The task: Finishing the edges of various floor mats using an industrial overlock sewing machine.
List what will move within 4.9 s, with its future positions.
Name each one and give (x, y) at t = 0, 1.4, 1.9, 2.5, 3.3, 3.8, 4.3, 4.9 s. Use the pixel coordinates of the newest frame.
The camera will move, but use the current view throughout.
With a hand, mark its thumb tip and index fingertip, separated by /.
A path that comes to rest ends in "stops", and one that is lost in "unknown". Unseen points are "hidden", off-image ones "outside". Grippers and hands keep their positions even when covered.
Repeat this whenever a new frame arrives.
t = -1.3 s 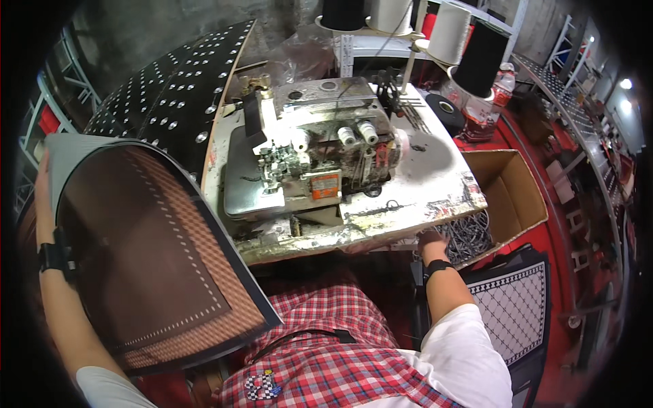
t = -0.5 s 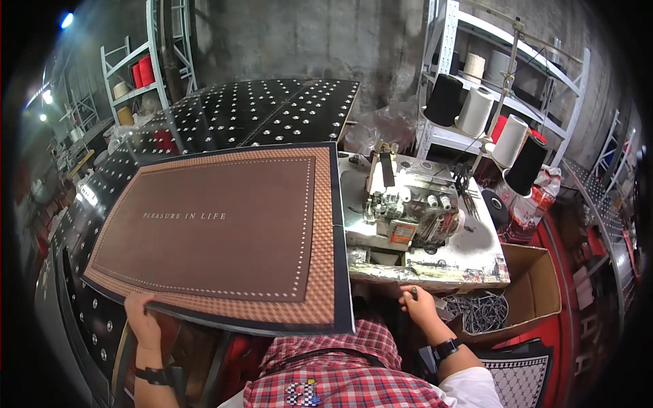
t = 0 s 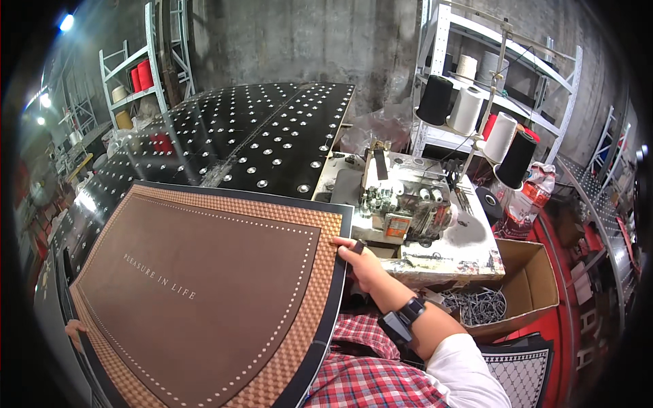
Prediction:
brown mat with PLEASURE IN LIFE text: (173, 286) (229, 214) (242, 184) (261, 156) (267, 148) (243, 183) (205, 251) (232, 248)
small black thread snips: (357, 248) (379, 275) (422, 271) (416, 286) (409, 290) (390, 269) (350, 230) (369, 245)
left hand: (70, 318)/(79, 314) (127, 268)/(136, 264) (151, 230)/(157, 230) (176, 194)/(170, 197) (187, 186)/(181, 193) unknown
right hand: (342, 250)/(335, 240) (363, 274)/(362, 270) (414, 266)/(408, 269) (409, 279)/(403, 290) (399, 282)/(394, 294) (381, 264)/(378, 270) (341, 230)/(336, 236) (352, 248)/(348, 234)

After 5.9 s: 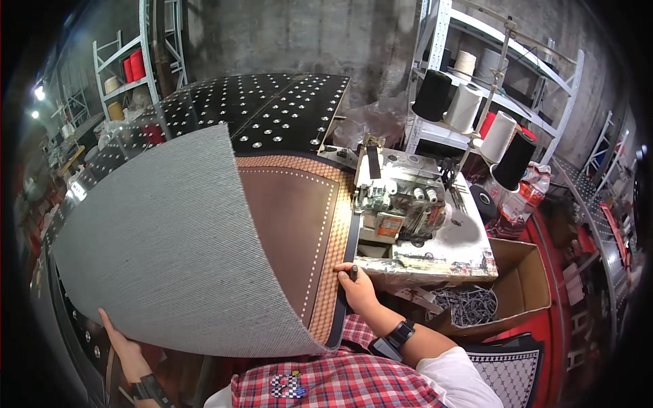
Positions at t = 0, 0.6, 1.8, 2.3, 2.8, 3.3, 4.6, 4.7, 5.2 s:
brown mat with PLEASURE IN LIFE text: (214, 250) (235, 230) (255, 184) (269, 154) (280, 133) (278, 129) (190, 267) (205, 245) (182, 281)
small black thread snips: (353, 272) hidden (353, 295) (361, 293) (362, 293) (361, 291) (362, 239) (365, 239) (364, 251)
left hand: (97, 310)/(110, 306) (130, 263)/(140, 259) (137, 251)/(149, 246) (169, 210)/(171, 214) (194, 183)/(186, 189) (196, 178)/(186, 190) (210, 348)/(203, 317) (202, 339)/(195, 308) (96, 328)/(87, 326)
right hand: (340, 273)/(337, 268) (338, 291)/(335, 283) (339, 297)/(333, 289) (347, 292)/(346, 298) (351, 290)/(353, 303) (349, 289)/(349, 302) (347, 242)/(342, 232) (348, 242)/(343, 233) (350, 252)/(346, 247)

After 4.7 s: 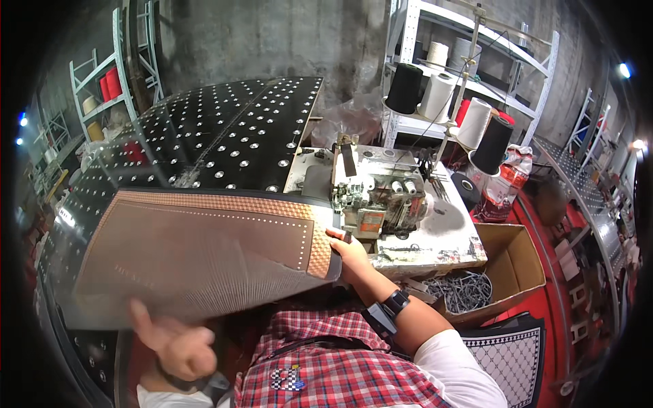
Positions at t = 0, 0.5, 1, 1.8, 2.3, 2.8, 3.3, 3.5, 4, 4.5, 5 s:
brown mat with PLEASURE IN LIFE text: (189, 260) (173, 298) (179, 262) (193, 205) (220, 172) (231, 155) (216, 156) (203, 166) (173, 257) (184, 251) (189, 279)
small black thread snips: (347, 237) (347, 249) (344, 264) (357, 275) (363, 278) (360, 278) (355, 276) (348, 267) (327, 226) (340, 228) (345, 230)
left hand: (195, 353)/(184, 323) (99, 356)/(90, 355) (96, 331)/(91, 325) (129, 256)/(134, 257) (135, 221)/(136, 227) (148, 199)/(142, 205) (139, 203)/(138, 208) (122, 221)/(114, 225) (66, 311)/(56, 268) (179, 215)/(190, 225) (60, 327)/(55, 321)
right hand: (330, 241)/(324, 233) (333, 252)/(328, 247) (330, 268)/(324, 262) (344, 277)/(339, 271) (353, 274)/(352, 287) (350, 276)/(350, 290) (343, 274)/(343, 285) (337, 266)/(330, 264) (314, 226)/(308, 223) (323, 234)/(320, 225) (329, 234)/(327, 221)

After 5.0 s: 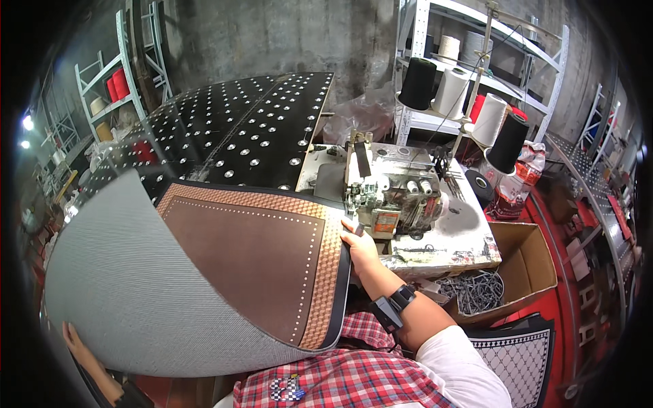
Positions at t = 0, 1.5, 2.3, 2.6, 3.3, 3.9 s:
brown mat with PLEASURE IN LIFE text: (199, 280) (226, 241) (207, 246) (224, 223) (244, 179) (266, 140)
small black thread snips: (358, 231) hidden (349, 290) (361, 286) (365, 278) (394, 271)
left hand: (68, 327)/(63, 322) (120, 288)/(137, 275) (89, 309)/(96, 287) (145, 288)/(152, 278) (172, 234)/(178, 233) (191, 190)/(186, 200)
right hand: (342, 235)/(340, 221) (338, 288)/(333, 281) (341, 296)/(335, 283) (347, 290)/(342, 280) (353, 281)/(358, 279) (381, 269)/(385, 271)

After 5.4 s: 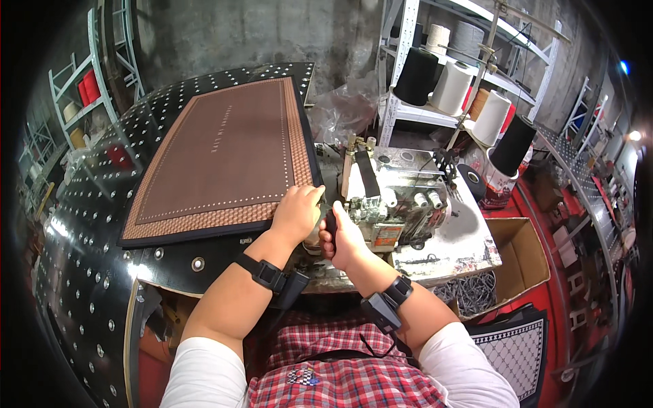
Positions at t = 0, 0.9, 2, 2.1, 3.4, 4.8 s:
brown mat with PLEASURE IN LIFE text: (219, 143) (223, 147) (254, 177) (262, 184) (564, 293) hidden
small black thread snips: (330, 217) (322, 216) hidden hidden (551, 342) hidden
left hand: (316, 205)/(322, 187) (316, 207)/(323, 199) (263, 291)/(269, 283) (255, 324)/(263, 317) outside/(163, 384) (96, 367)/(91, 361)
right hand: (337, 204)/(325, 228) (327, 205)/(318, 223) (296, 222)/(295, 224) (287, 223)/(288, 223) (549, 325)/(557, 316) (424, 328)/(422, 323)

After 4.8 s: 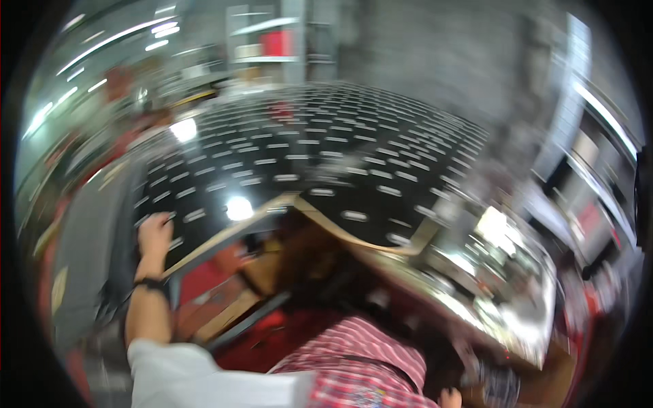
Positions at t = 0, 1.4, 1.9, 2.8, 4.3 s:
gray mat with gold calligraphy label: (87, 240) (191, 253) (223, 248) (290, 266) (347, 213)
small black thread snips: hidden hidden (404, 297) (461, 287) (434, 321)
left hand: (168, 223)/(167, 217) (410, 261)/(404, 254) (368, 332)/(374, 317) (141, 253)/(147, 248) (228, 200)/(237, 204)
right hand: (443, 389)/(445, 385) (430, 332)/(428, 322) (400, 296)/(393, 294) (446, 280)/(449, 270) (423, 316)/(420, 308)

